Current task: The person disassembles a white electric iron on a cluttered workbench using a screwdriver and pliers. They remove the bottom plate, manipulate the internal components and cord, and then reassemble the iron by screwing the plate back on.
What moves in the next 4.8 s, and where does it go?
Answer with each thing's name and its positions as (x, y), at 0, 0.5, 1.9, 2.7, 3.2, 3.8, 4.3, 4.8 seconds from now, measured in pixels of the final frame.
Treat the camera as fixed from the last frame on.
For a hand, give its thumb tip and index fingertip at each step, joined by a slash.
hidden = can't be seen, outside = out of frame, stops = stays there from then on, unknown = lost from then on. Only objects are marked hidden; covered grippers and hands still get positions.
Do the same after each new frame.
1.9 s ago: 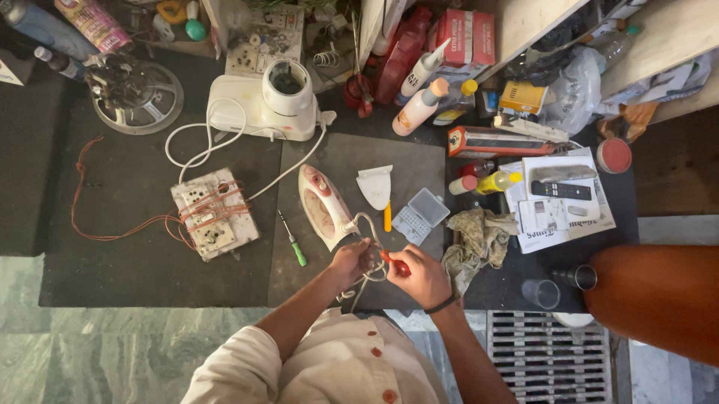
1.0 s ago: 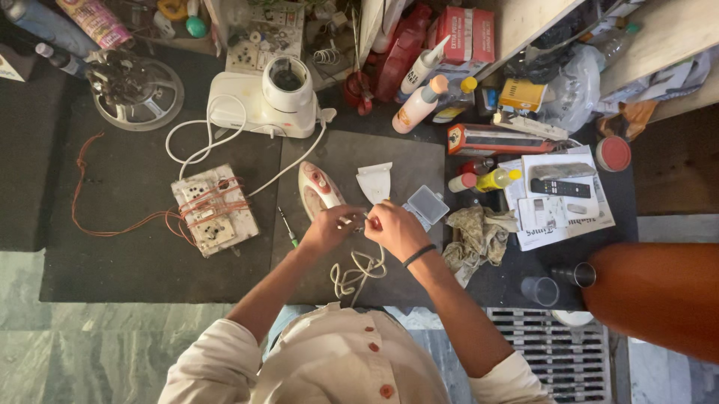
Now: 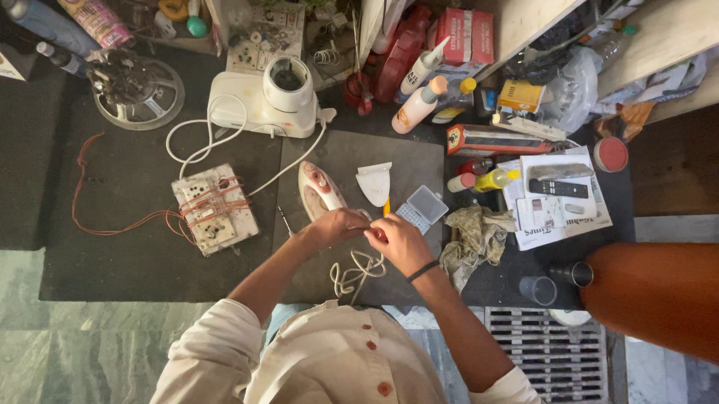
red-handled screwdriver: (373, 231) (374, 234) hidden hidden hidden (426, 220) (380, 218) (366, 223)
left hand: (364, 234)/(366, 230) (362, 236)/(371, 232) (360, 236)/(364, 234) (360, 234)/(368, 229) (360, 232)/(365, 229) (354, 229)/(369, 215) (347, 227)/(362, 211) (354, 228)/(364, 208)
right hand: (368, 235)/(375, 231) (365, 237)/(377, 235) (371, 243)/(365, 235) (372, 241)/(369, 240) (364, 231)/(375, 226) (460, 218)/(451, 215) (405, 238)/(398, 228) (381, 229)/(387, 224)

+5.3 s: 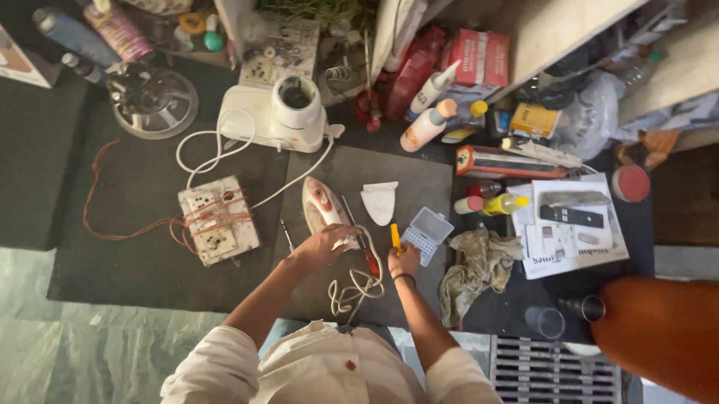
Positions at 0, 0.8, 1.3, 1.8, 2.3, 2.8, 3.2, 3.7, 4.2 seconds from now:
green-handled tester screwdriver: (290, 241) (290, 241) (290, 241) (290, 241) (298, 240) (333, 275) (379, 272) (376, 256) (379, 253)
yellow-handled screwdriver: (395, 236) (384, 270) (385, 245) (379, 229) stops
left hand: (346, 249)/(358, 229) (371, 251)/(377, 235) (354, 253)/(368, 240) (340, 245)/(365, 238) (340, 268)/(367, 237) (334, 237)/(340, 228) (358, 272)/(361, 280) (368, 251)/(374, 255) (369, 251)/(377, 253)
right hand: (394, 243)/(400, 243) (390, 287)/(393, 280) (389, 253)/(393, 248) (361, 279)/(363, 274) (293, 246)/(302, 235) (341, 285)/(343, 276) (381, 280)/(385, 274) (373, 263)/(378, 261) (375, 262)/(380, 260)

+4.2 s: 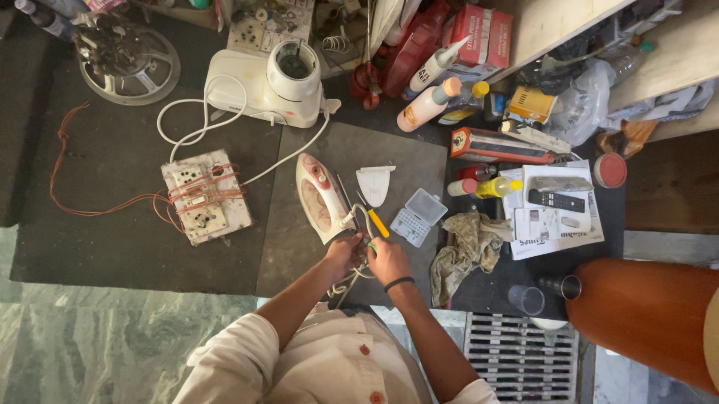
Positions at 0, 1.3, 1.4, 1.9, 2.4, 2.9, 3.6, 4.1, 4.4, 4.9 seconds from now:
left hand: (358, 235)/(366, 238) (355, 230)/(358, 235) (354, 232)/(356, 238) (329, 231)/(327, 231) (335, 193)/(314, 188) (337, 192)/(319, 187) (337, 192)/(320, 188) (340, 193)/(323, 188) stops
right hand: (369, 248)/(373, 246) (364, 235)/(366, 236) (365, 233)/(364, 234) (357, 229)/(368, 223) (362, 230)/(368, 230) (366, 234)/(369, 234) (361, 226)/(374, 224) (370, 234)/(372, 234) (368, 239)/(368, 236) (372, 235)/(375, 232)

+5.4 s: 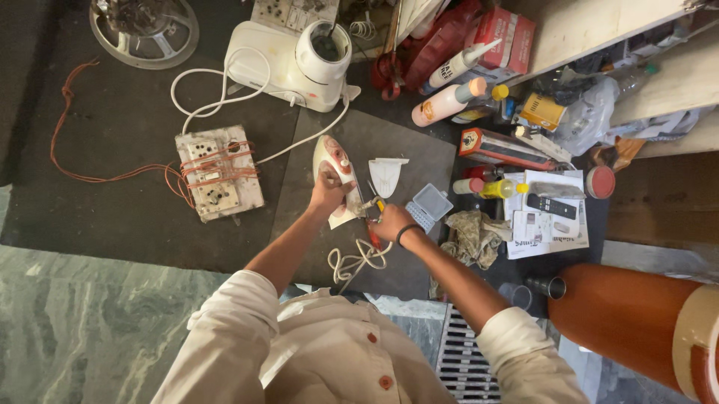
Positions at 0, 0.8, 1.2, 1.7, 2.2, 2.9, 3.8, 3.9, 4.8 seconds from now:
right hand: (369, 223)/(384, 226) (375, 228)/(374, 226) (372, 234)/(374, 234) (370, 229)/(376, 230) (372, 220)/(371, 233) (372, 231)/(376, 228) (372, 223)/(382, 226) (371, 223)/(381, 227) (371, 229)/(376, 231)

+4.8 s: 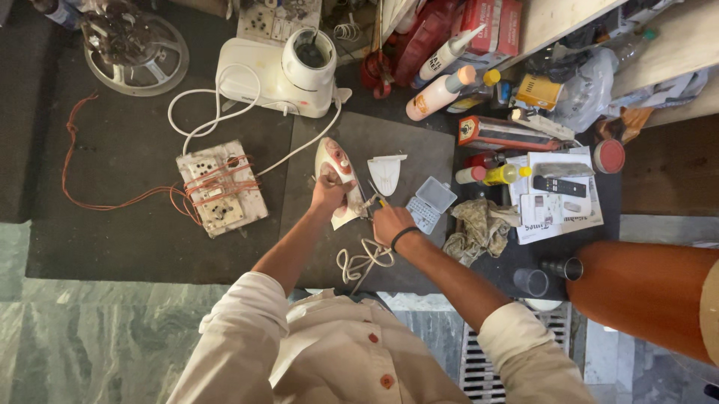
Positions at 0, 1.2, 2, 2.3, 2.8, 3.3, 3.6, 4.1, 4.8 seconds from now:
green-handled tester screwdriver: hidden hidden hidden hidden hidden hidden hidden (406, 214) (348, 204)
left hand: (354, 181)/(340, 181) (350, 181)/(339, 181) (346, 182)/(335, 179) (346, 181)/(332, 179) (346, 181)/(341, 180) (345, 182)/(338, 181) (347, 182)/(339, 181) (341, 175)/(325, 177) (348, 176)/(361, 183)
right hand: (376, 225)/(383, 227) (372, 225)/(368, 213) (370, 220)/(372, 210) (375, 222)/(373, 212) (371, 222)/(366, 212) (368, 220)/(373, 215) (380, 220)/(382, 215) (426, 226)/(416, 219) (367, 223)/(366, 225)

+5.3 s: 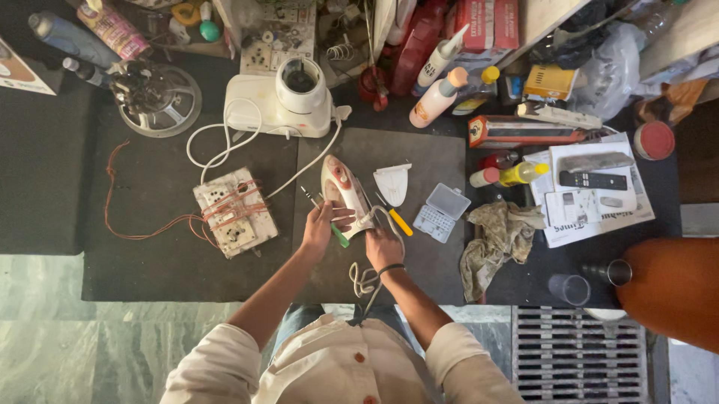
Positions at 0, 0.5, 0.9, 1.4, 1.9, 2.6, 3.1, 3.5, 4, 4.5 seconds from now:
green-handled tester screwdriver: (326, 218) (326, 220) (331, 223) (334, 225) (332, 224) (333, 226) (332, 225) (334, 226) stops
left hand: (327, 202)/(342, 206) (329, 205)/(342, 210) (333, 208)/(348, 213) (335, 208)/(346, 215) (334, 208)/(346, 215) (334, 208)/(346, 215) (334, 209)/(345, 216) (336, 210)/(347, 216) (337, 210)/(348, 217) (338, 217)/(346, 225)

